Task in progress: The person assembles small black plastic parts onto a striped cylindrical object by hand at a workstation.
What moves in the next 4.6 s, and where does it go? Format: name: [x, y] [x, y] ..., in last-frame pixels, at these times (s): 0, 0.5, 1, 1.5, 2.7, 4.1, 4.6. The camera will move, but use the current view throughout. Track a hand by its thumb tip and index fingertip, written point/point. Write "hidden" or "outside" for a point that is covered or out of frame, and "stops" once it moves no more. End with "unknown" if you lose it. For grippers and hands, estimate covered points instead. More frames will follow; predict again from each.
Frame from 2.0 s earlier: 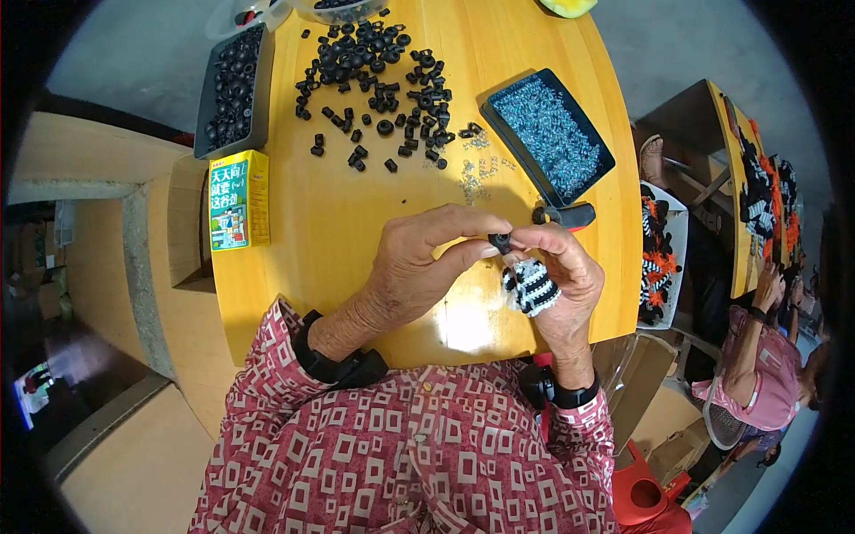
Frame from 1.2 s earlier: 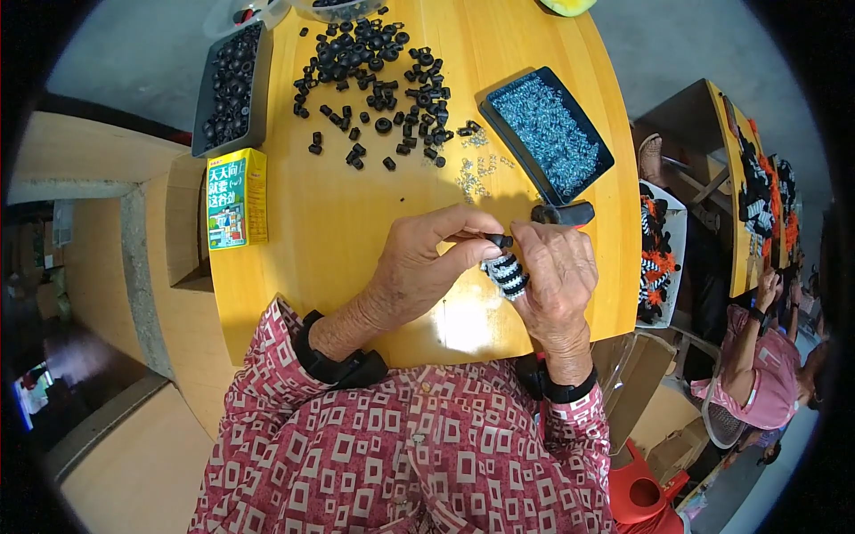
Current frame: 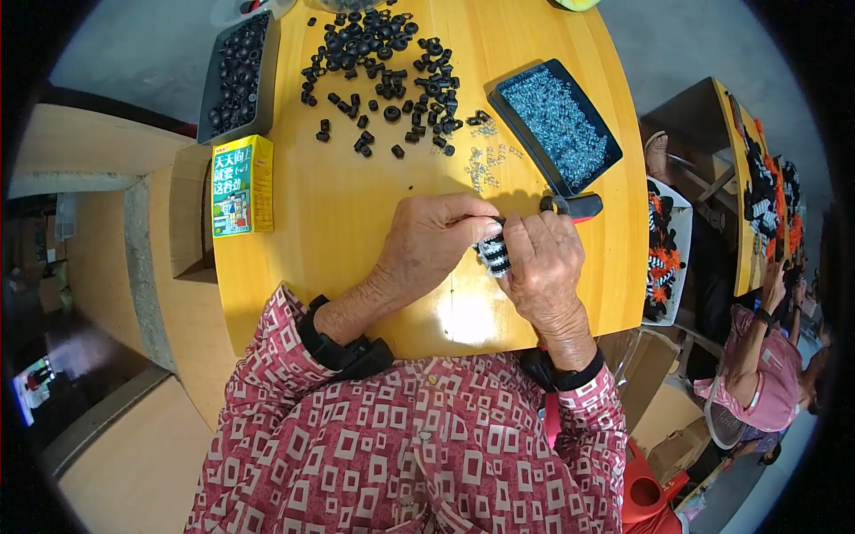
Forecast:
black plastic cord lock housing: [498, 220] hidden hidden hidden [482, 239] [481, 227] [494, 235]
black plastic cord lock plunger: hidden hidden hidden hidden hidden [490, 235] [511, 240]
left hand: [483, 230]/[489, 223] [486, 222]/[490, 219] [485, 230]/[484, 228] [480, 229]/[478, 228] [469, 249]/[466, 242] [476, 239]/[483, 223] [486, 243]/[496, 236]
right hand: [508, 248]/[512, 235] [509, 240]/[513, 231] [498, 243]/[509, 239] [492, 238]/[508, 238] [489, 256]/[500, 251] [488, 256]/[492, 233] [502, 260]/[515, 238]

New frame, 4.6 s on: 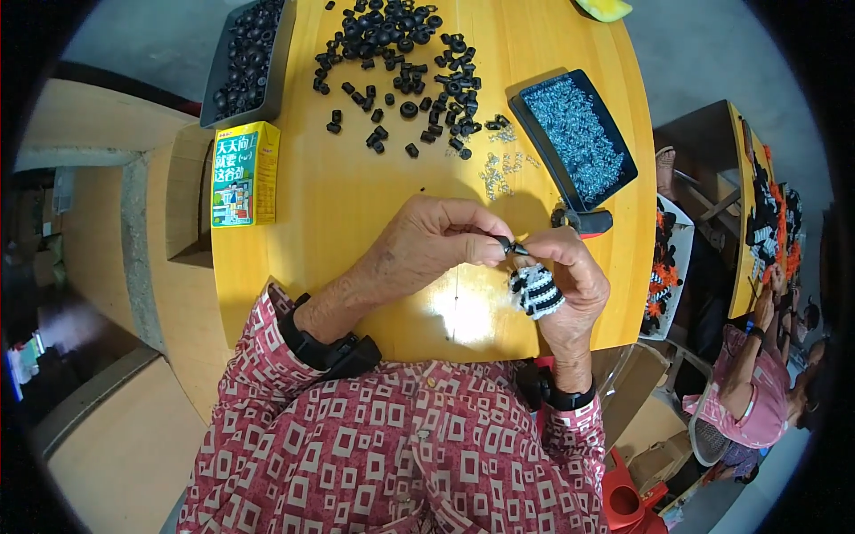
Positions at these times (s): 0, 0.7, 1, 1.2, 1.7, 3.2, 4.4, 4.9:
black plastic cord lock housing: [502, 243] [512, 249] [514, 258] [518, 262] [512, 242] [504, 347] [500, 344] [495, 331]
black plastic cord lock plunger: [520, 250] [530, 256] [541, 262] [544, 276] [525, 259] [524, 351] [515, 346] [503, 340]
left hand: [494, 251]/[504, 244] [500, 249]/[517, 242] [505, 260]/[519, 255] [507, 269]/[523, 257] [509, 254]/[517, 232] [494, 355]/[510, 332] [492, 355]/[507, 335] [486, 342]/[498, 322]
right hand: [509, 269]/[524, 249] [522, 271]/[536, 246] [534, 274]/[551, 252] [537, 287]/[556, 266] [525, 276]/[540, 254] [514, 358]/[531, 348] [509, 354]/[522, 344] [505, 352]/[511, 339]

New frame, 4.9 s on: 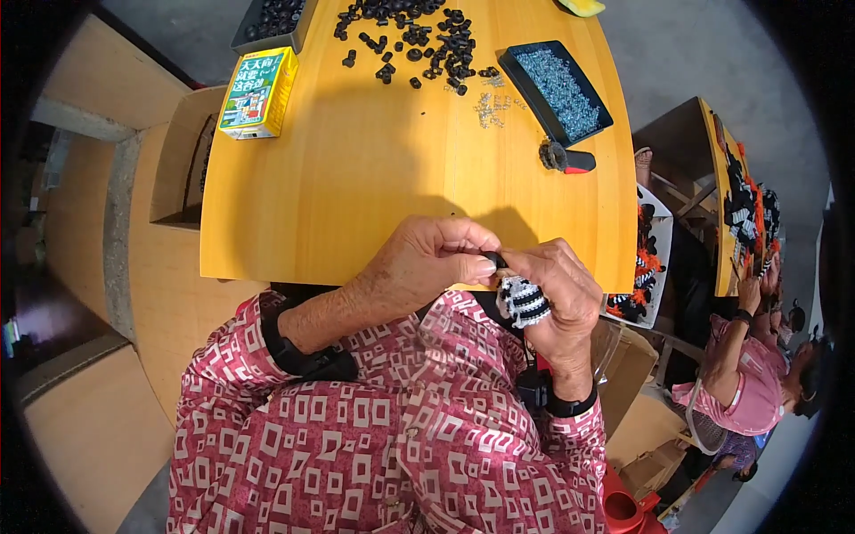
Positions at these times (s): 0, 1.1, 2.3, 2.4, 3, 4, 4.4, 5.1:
black plastic cord lock housing: [492, 259] [482, 248] [481, 228] stops
black plastic cord lock plunger: [502, 263] hidden hidden hidden hidden [487, 234] [486, 233] hidden
left hand: [483, 269]/[493, 252] [475, 257]/[486, 244] [473, 232]/[482, 230] [476, 237]/[485, 234] [472, 238]/[477, 240] [469, 242]/[472, 242] [468, 242]/[472, 236] [466, 239]/[462, 231]
right hand: [504, 282]/[511, 256] [491, 272]/[498, 239] [483, 259]/[489, 217] [490, 256]/[495, 220] [480, 260]/[496, 231] [492, 257]/[496, 226] [481, 253]/[495, 230] [490, 256]/[497, 252]

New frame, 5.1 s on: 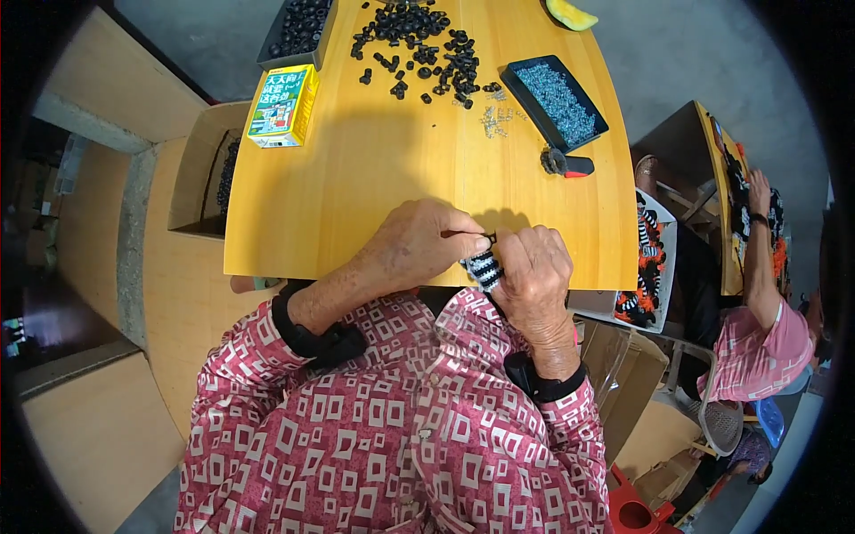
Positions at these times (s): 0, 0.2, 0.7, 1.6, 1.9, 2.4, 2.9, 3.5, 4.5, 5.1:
black plastic cord lock housing: [489, 238] [480, 245] [478, 235] [477, 252] [472, 271] [473, 289] [481, 272] [481, 249] [471, 232] [476, 234]
black plastic cord lock plunger: hidden hidden hidden hidden hidden hidden [507, 270] [501, 249] [476, 252] [506, 243]
left hand: [475, 244]/[471, 239] [467, 256]/[463, 246] [466, 240]/[463, 234] [469, 246]/[475, 242] [470, 260]/[480, 263] [471, 280]/[482, 287] [475, 277]/[488, 271] [473, 252]/[485, 246] [467, 246]/[476, 228] [470, 246]/[481, 229]
right hand: [499, 260]/[505, 256] [491, 264]/[497, 258] [488, 259]/[493, 252] [496, 271]/[488, 235] [498, 292]/[487, 258] [500, 304]/[490, 278] [503, 282]/[513, 267] [506, 256]/[501, 248] [474, 263]/[485, 250] [511, 251]/[514, 236]

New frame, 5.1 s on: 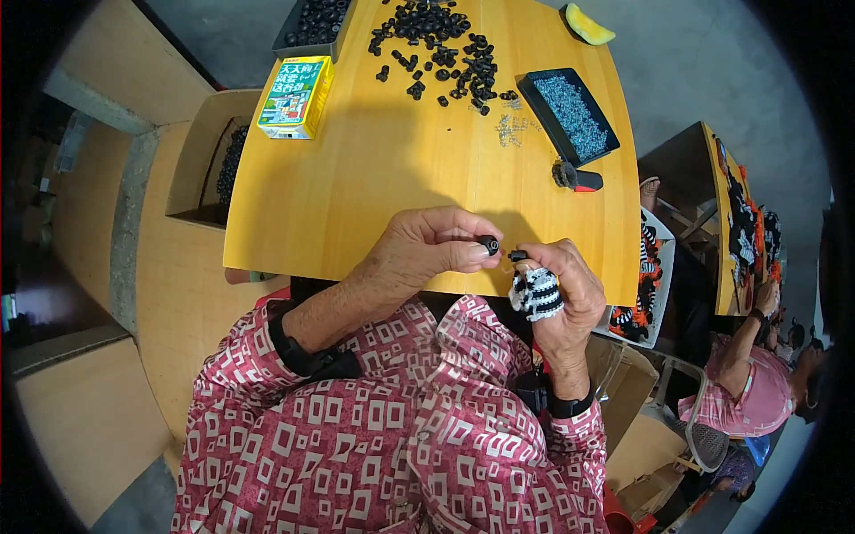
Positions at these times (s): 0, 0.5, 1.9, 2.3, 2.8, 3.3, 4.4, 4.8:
black plastic cord lock plunger: [517, 255] [515, 254] [497, 247] hidden hidden hidden hidden hidden
left hand: [482, 256]/[493, 239] [486, 262]/[498, 247] [481, 260]/[492, 244] [478, 257]/[488, 245] [479, 252]/[487, 245] [481, 254]/[489, 248] [472, 260]/[478, 257] [476, 262]/[478, 255]
right hand: [521, 263]/[526, 249] [514, 264]/[524, 252] [499, 271]/[507, 239] [492, 273]/[501, 239] [480, 269]/[497, 239] [497, 271]/[504, 234] [497, 273]/[497, 247] [500, 272]/[503, 261]

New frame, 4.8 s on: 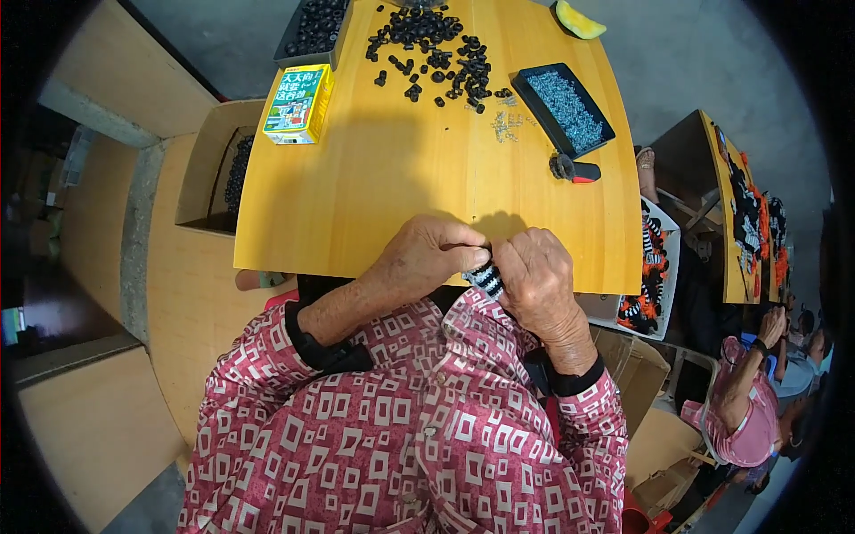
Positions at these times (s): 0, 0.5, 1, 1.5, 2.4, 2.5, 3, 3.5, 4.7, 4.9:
black plastic cord lock housing: [488, 248] [484, 254] [488, 252] [484, 245] [480, 257] [480, 254] [477, 257] [479, 248] [484, 206] [479, 194]
left hand: [477, 256]/[480, 250] [481, 268]/[464, 268] [482, 260]/[469, 261] [477, 256]/[463, 260] [478, 267]/[463, 273] [478, 265]/[464, 271] [472, 270]/[455, 277] [472, 255]/[477, 256] [479, 215]/[489, 200] [472, 201]/[483, 192]
right hand: [501, 265]/[503, 254] [499, 272]/[507, 270] [504, 269]/[508, 264] [499, 259]/[507, 255] [495, 268]/[501, 262] [495, 268]/[501, 261] [493, 269]/[499, 264] [503, 270]/[495, 247] [519, 223]/[519, 197] [514, 209]/[512, 189]

